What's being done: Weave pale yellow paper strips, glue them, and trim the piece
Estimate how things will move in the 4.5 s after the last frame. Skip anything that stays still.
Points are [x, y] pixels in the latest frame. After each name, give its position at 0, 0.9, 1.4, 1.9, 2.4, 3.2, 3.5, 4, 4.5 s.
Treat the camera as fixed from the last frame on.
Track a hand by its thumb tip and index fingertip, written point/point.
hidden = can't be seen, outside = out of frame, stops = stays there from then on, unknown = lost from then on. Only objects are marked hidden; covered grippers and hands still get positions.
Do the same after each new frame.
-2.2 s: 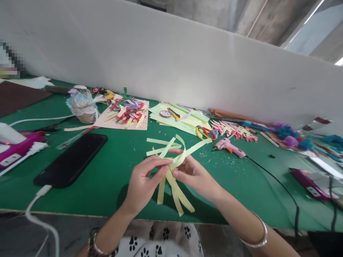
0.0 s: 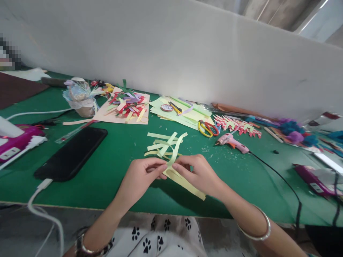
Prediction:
bundle of pale yellow and green paper strips: [174, 171] [176, 184] [176, 184] [176, 180] [172, 180] [171, 177] [170, 176] [161, 171] [135, 171]
left hand: [169, 165]/[171, 167] [167, 169]/[167, 178] [165, 168]/[173, 168] [167, 164]/[171, 164] [170, 161]/[173, 159] [170, 156]/[169, 161] [172, 154]/[171, 159] [165, 150]/[162, 155] [143, 148]/[139, 153]
right hand: [174, 165]/[175, 174] [166, 165]/[170, 167] [170, 168]/[164, 168] [172, 164]/[170, 160] [173, 156]/[174, 161] [173, 154]/[175, 159] [174, 152]/[174, 157] [168, 150]/[170, 155] [188, 140]/[191, 149]

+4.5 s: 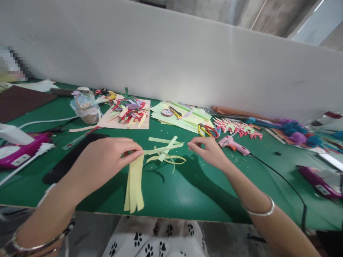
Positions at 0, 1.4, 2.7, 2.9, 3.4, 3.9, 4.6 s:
bundle of pale yellow and green paper strips: [136, 175] [142, 179] [142, 137] [144, 134] [163, 117] [157, 119] [159, 124]
folded pale yellow paper strip: [168, 159] [198, 149] [200, 140] [211, 136] [184, 118] [185, 116] [198, 118]
loose pale green paper strips: [167, 146] [167, 146] [174, 150] [174, 151] [171, 156] stops
left hand: [144, 152]/[140, 157] [151, 161]/[146, 167] [147, 118]/[143, 127] [145, 112]/[144, 119] [169, 93]/[166, 99] [166, 100]/[163, 105] [171, 109]/[169, 114]
right hand: [187, 144]/[190, 152] [199, 140]/[202, 146] [210, 126]/[205, 129] [213, 127]/[204, 127] [186, 100]/[180, 99] [192, 100]/[188, 102] [195, 102]/[192, 97]

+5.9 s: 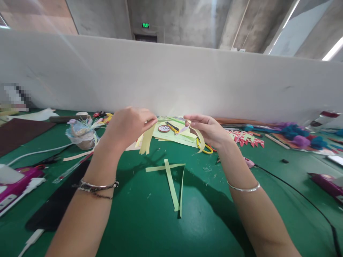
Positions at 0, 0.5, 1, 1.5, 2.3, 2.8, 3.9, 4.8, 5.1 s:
bundle of pale yellow and green paper strips: [148, 136] [153, 136] [157, 140] [161, 142] [162, 144] [164, 145] [166, 145] [162, 153] [141, 182]
folded pale yellow paper strip: [199, 136] [193, 139] [184, 136] [177, 137] [176, 142] [173, 145] hidden hidden hidden
left hand: [155, 119]/[152, 124] [158, 119]/[158, 123] [164, 123]/[162, 128] [171, 126]/[168, 130] [174, 127]/[170, 132] [175, 129]/[172, 134] [175, 129]/[173, 134] [166, 135]/[162, 141] [135, 163]/[134, 167]
right hand: [190, 125]/[186, 117] [186, 127]/[179, 120] [179, 126]/[176, 122] [182, 123]/[181, 126] [180, 129]/[177, 123] [181, 129]/[178, 132] [176, 128]/[174, 130] [170, 133]/[167, 133] [197, 140]/[180, 135]

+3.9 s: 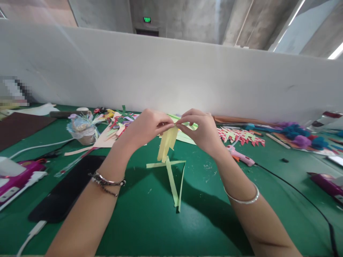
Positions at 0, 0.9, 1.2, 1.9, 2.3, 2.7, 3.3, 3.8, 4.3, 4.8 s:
bundle of pale yellow and green paper strips: [167, 141] [162, 149] [142, 176] [157, 199] [157, 189] [168, 184] [172, 180] [173, 193] [169, 199] [171, 202]
loose pale green paper strips: [172, 178] [172, 178] [172, 178] [166, 169] [155, 146] [157, 149] stops
left hand: [176, 125]/[174, 130] [167, 131]/[163, 137] [136, 158]/[135, 162] [146, 179]/[142, 190] [148, 174]/[146, 183] [164, 172]/[162, 181] [165, 173]/[163, 185] [166, 185]/[161, 194] [159, 200]/[154, 208] [158, 202]/[157, 193]
right hand: [177, 125]/[175, 126] [171, 129]/[168, 130] [198, 137]/[181, 131] [172, 167]/[168, 169] [165, 142]/[163, 135] [168, 199]/[170, 165] [173, 192]/[166, 160] [172, 203]/[165, 175] [175, 202]/[168, 186] [168, 189]/[161, 183]

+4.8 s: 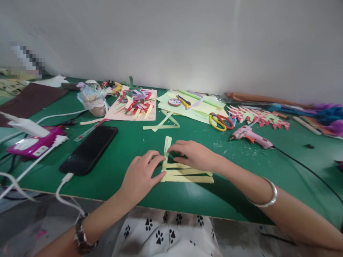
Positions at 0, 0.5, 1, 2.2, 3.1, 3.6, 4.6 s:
left hand: [164, 170]/[163, 162] [166, 181]/[166, 165] [167, 181]/[166, 166] [167, 186]/[167, 177] [168, 183]/[167, 178] [167, 179]/[168, 179] [165, 178]/[165, 186]
right hand: [174, 160]/[168, 154] [171, 161]/[166, 155] [181, 165]/[177, 164] [185, 185]/[179, 174] [194, 167]/[193, 173] [188, 177]/[184, 177] [197, 168]/[206, 157]

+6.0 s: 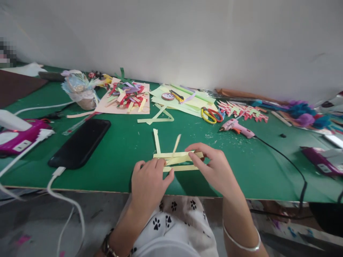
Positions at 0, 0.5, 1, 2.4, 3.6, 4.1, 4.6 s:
bundle of pale yellow and green paper strips: [175, 159] [175, 162] [172, 162] [173, 160] [165, 167] stops
left hand: [169, 168]/[165, 168] [171, 167]/[165, 169] [164, 165]/[166, 167] [161, 163]/[163, 163] [165, 158]/[160, 165] [161, 158]/[159, 166] [163, 157]/[160, 160]
right hand: [191, 153]/[186, 154] [186, 154]/[178, 156] [175, 156]/[167, 155] [188, 151]/[181, 151] [160, 156]/[151, 149] [157, 155]/[151, 151] [170, 121]/[165, 119]

